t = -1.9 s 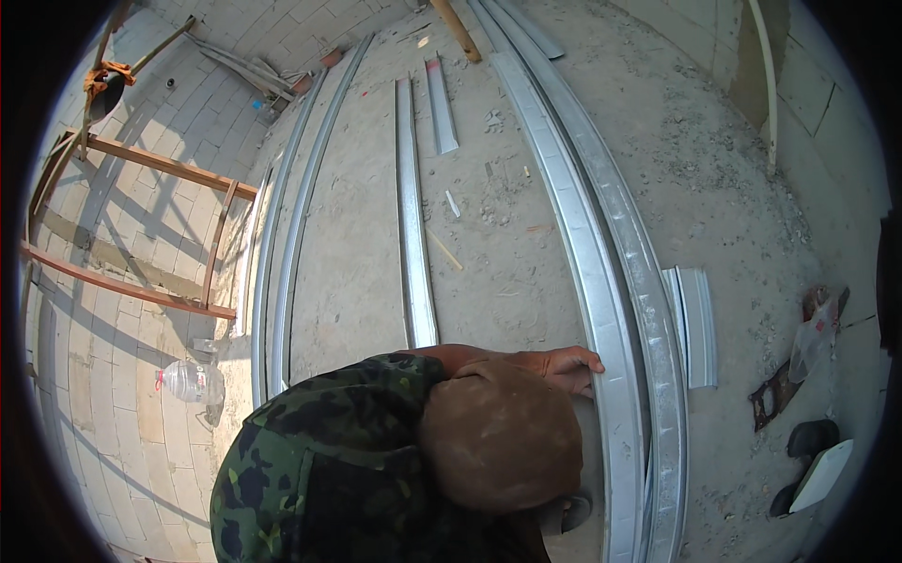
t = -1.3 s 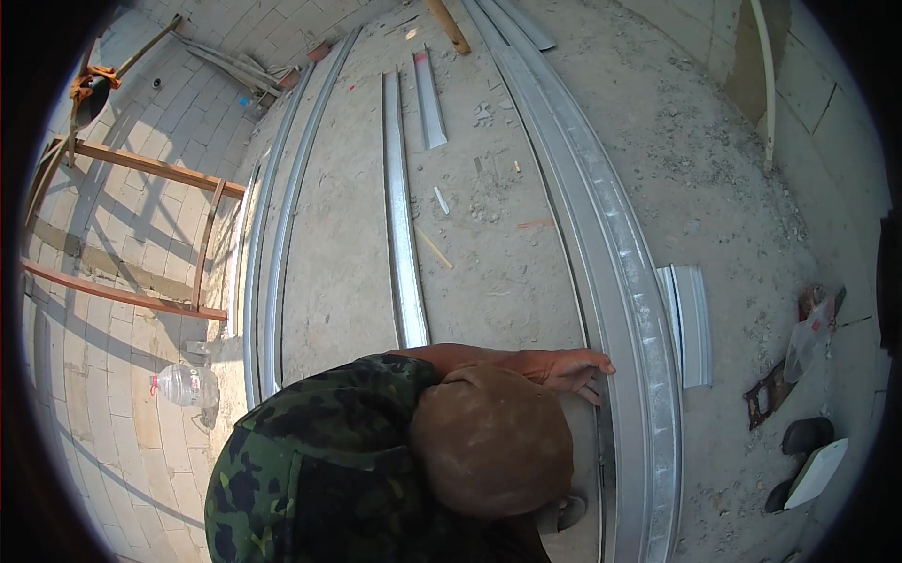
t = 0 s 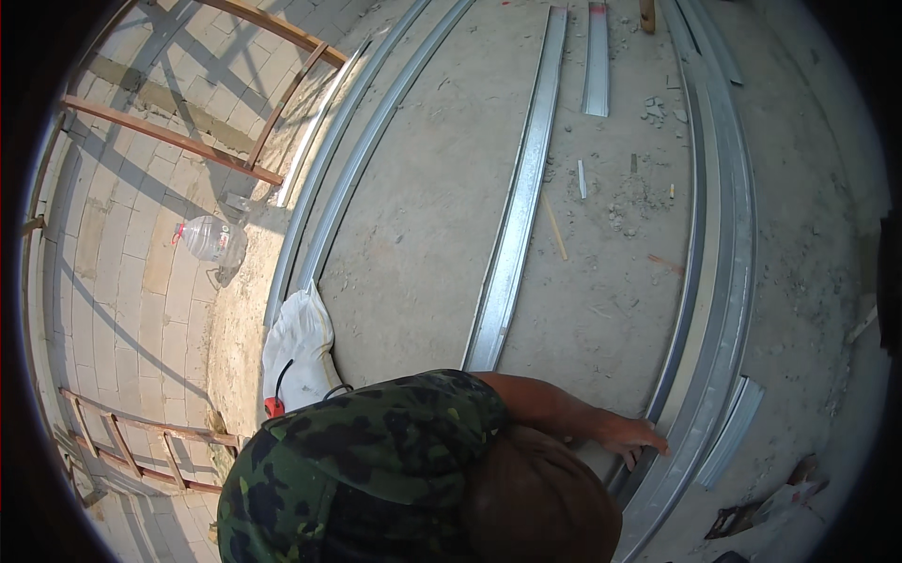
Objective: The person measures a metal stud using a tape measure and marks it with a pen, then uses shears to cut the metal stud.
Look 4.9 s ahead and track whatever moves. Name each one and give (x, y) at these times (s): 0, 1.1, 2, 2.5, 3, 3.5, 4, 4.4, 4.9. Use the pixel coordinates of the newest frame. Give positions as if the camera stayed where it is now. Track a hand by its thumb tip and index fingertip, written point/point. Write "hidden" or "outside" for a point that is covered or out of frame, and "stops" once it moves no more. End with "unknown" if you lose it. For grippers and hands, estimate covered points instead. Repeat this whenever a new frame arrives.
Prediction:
medium-length galvanized metal stud: (688, 401) (637, 465) (637, 485) (664, 437) (761, 449) (766, 485) (762, 425) (780, 406) (796, 394)
yellow-handled metal shears: hidden (512, 559) outside outside outside outside hidden hidden hidden
left hand: (666, 450)/(659, 447) (667, 415)/(661, 416) (683, 416)/(682, 424) (704, 433)/(705, 434) (813, 333)/(805, 334) (825, 281)/(817, 280) (742, 438)/(717, 430) (752, 491)/(746, 506) (805, 356)/(798, 369)
right hand: outside (492, 552)/(503, 556) outside outside outside outside outside outside/(716, 558) outside

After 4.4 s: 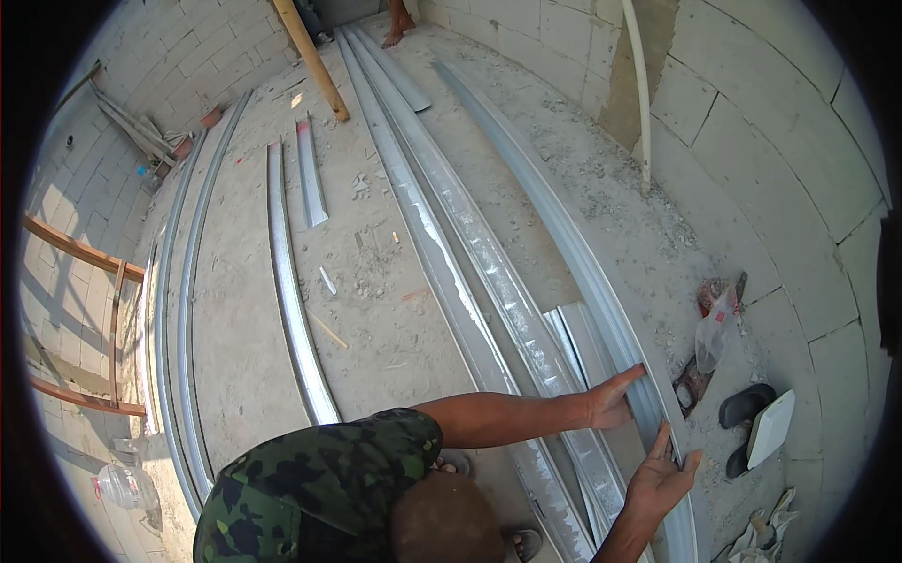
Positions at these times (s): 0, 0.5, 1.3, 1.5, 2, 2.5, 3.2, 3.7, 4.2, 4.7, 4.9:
medium-length galvanized metal stud: (599, 296) (592, 274) (599, 241) (586, 209) (609, 227) (604, 254) (585, 220) (575, 203) stops
left hand: (649, 366)/(668, 376) (580, 245)/(594, 258) (545, 220)/(554, 241) (571, 302)/(572, 299) (546, 337)/(543, 305) (544, 343)/(543, 310) (554, 345)/(551, 312) stops
right hand: (706, 447)/(690, 428) outside/(709, 544) (649, 482)/(709, 440) (647, 402)/(698, 360) (631, 320)/(664, 277) (601, 304)/(632, 272) (657, 501)/(705, 475) (656, 499)/(703, 470) stops

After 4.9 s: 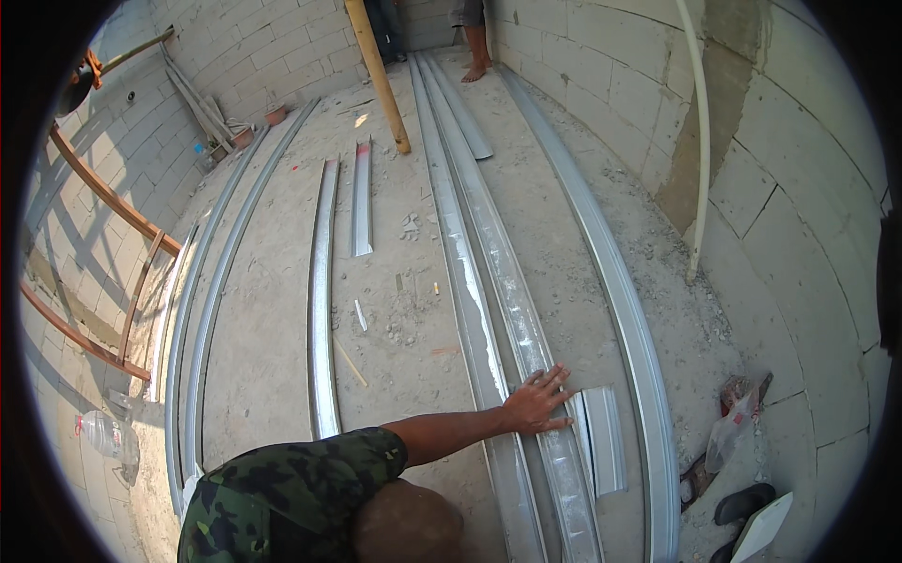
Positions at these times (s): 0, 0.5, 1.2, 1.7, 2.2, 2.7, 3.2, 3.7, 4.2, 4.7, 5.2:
medium-length galvanized metal stud: (615, 274) (615, 277) (635, 305) (636, 279) (614, 293) (629, 271) (588, 241) (584, 231) (575, 253) (589, 289) (589, 289)
left hand: (568, 421)/(571, 390) (568, 421)/(571, 388) (564, 422)/(566, 391) (563, 425)/(566, 392) (557, 421)/(562, 391) (576, 420)/(577, 388) (577, 422)/(578, 391) (574, 421)/(577, 388) (569, 422)/(576, 387) (559, 423)/(566, 386) (520, 398)/(522, 365)
right hand: outside/(682, 559) outside/(681, 558) outside/(703, 552) (661, 453)/(707, 428) (644, 422)/(669, 404) (647, 515)/(695, 496) (634, 513)/(677, 486) (641, 511)/(684, 487) (634, 520)/(663, 498) outside/(651, 543) outside

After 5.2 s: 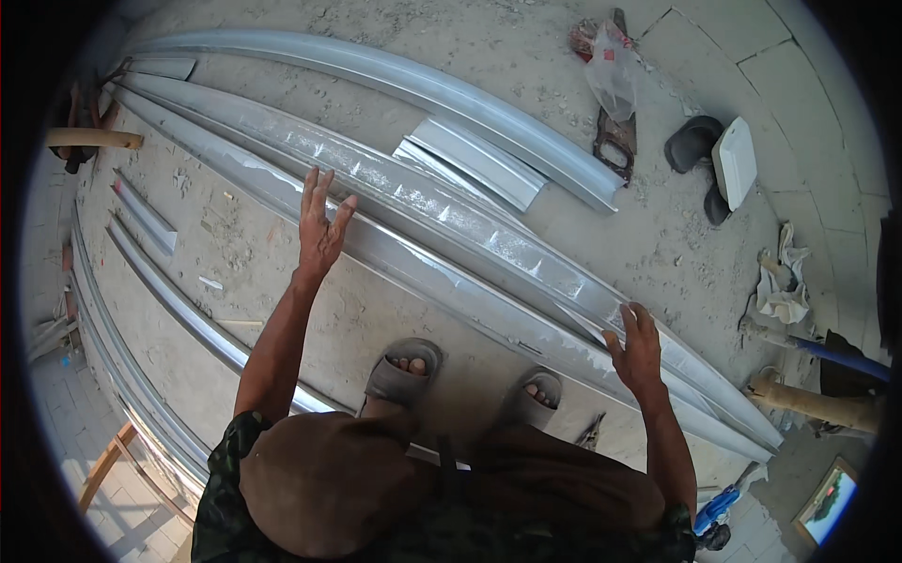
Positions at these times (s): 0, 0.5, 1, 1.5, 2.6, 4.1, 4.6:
left hand: (356, 200)/(333, 171) (381, 227)/(373, 195) (378, 206)/(373, 192) (383, 211)/(380, 195) (357, 261)/(348, 231) outside outside
right hand: (610, 336)/(626, 309) (560, 368)/(579, 345) (567, 348)/(578, 339) (596, 452)/(608, 450) (558, 393)/(582, 376) (763, 402)/(767, 374) (720, 390)/(735, 361)

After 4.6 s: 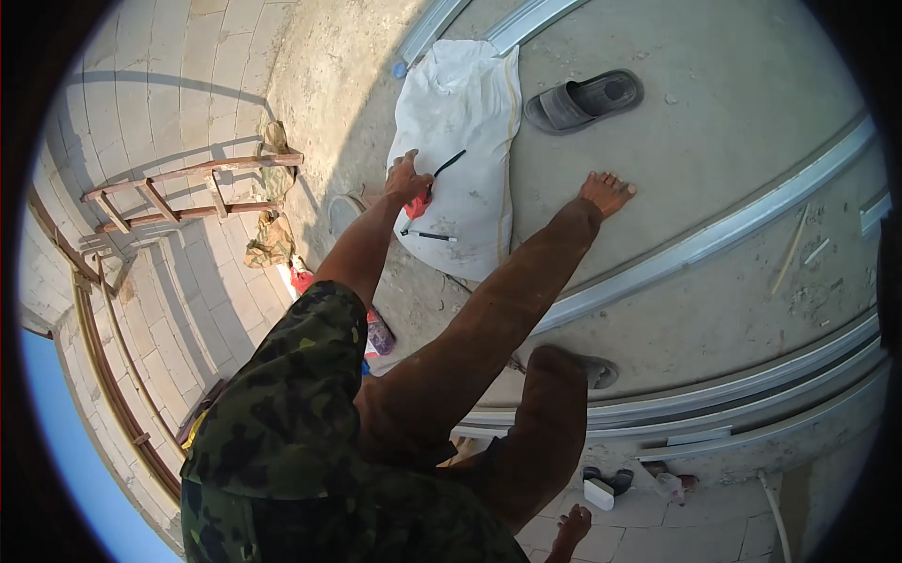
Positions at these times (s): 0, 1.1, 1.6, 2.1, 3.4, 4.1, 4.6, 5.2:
red tape measure: (417, 203) (430, 267) (460, 278) (483, 183) (667, 128) (827, 253) (812, 451) (841, 425)
black and white marker pen: (430, 235) (430, 235) (430, 235) hidden (693, 418) (846, 365) (793, 468) (770, 456)
left hand: (432, 181)/(412, 155) (438, 271)/(441, 263) (457, 274)/(470, 274) (487, 188)/(494, 176) (666, 100)/(673, 126) (814, 181)/(807, 233) (833, 375)/(811, 385) (831, 420)/(803, 375)
right hand: (579, 507)/(580, 508) (533, 175)/(544, 167) (579, 296)/(574, 299) (501, 290)/(496, 291) (640, 412)/(635, 414) (815, 334)/(808, 324) (789, 447)/(778, 439) (772, 482)/(775, 472)

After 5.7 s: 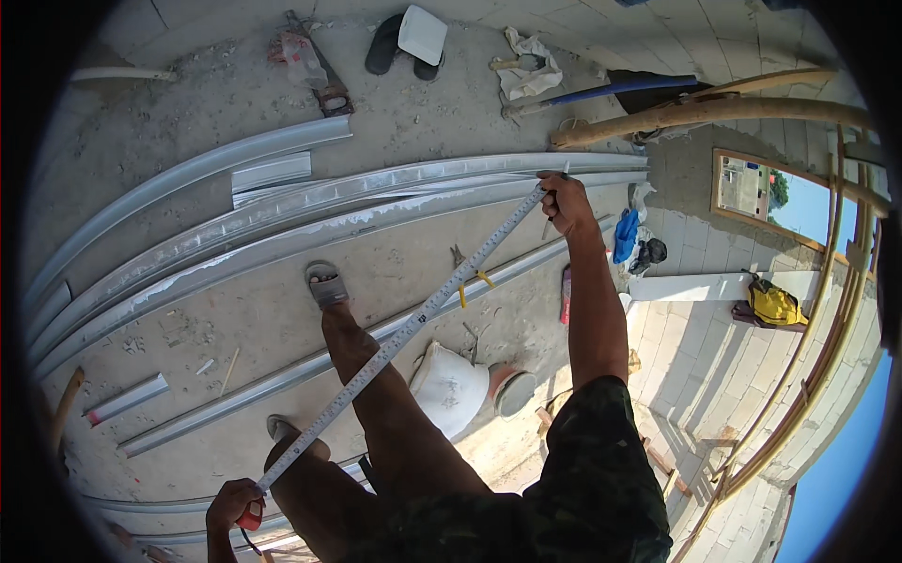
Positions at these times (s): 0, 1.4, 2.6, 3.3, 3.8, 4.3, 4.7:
red tape measure: (249, 512) (180, 374) (503, 206) (522, 203) (510, 207) (488, 217) (342, 313)
black and white marker pen: (558, 189) (508, 263) (506, 293) (480, 348) (476, 352) (484, 341) (489, 355)
left hand: (255, 494)/(260, 498) (204, 354)/(203, 361) (520, 190)/(509, 199) (538, 192)/(529, 198) (527, 193)/(517, 201) (508, 206)/(497, 212) (368, 290)/(357, 300)
right hand: (539, 181)/(533, 177) (506, 253)/(503, 259) (511, 272)/(496, 274) (485, 328)/(470, 332) (477, 333)/(464, 337) (483, 324)/(473, 329) (483, 330)/(478, 338)

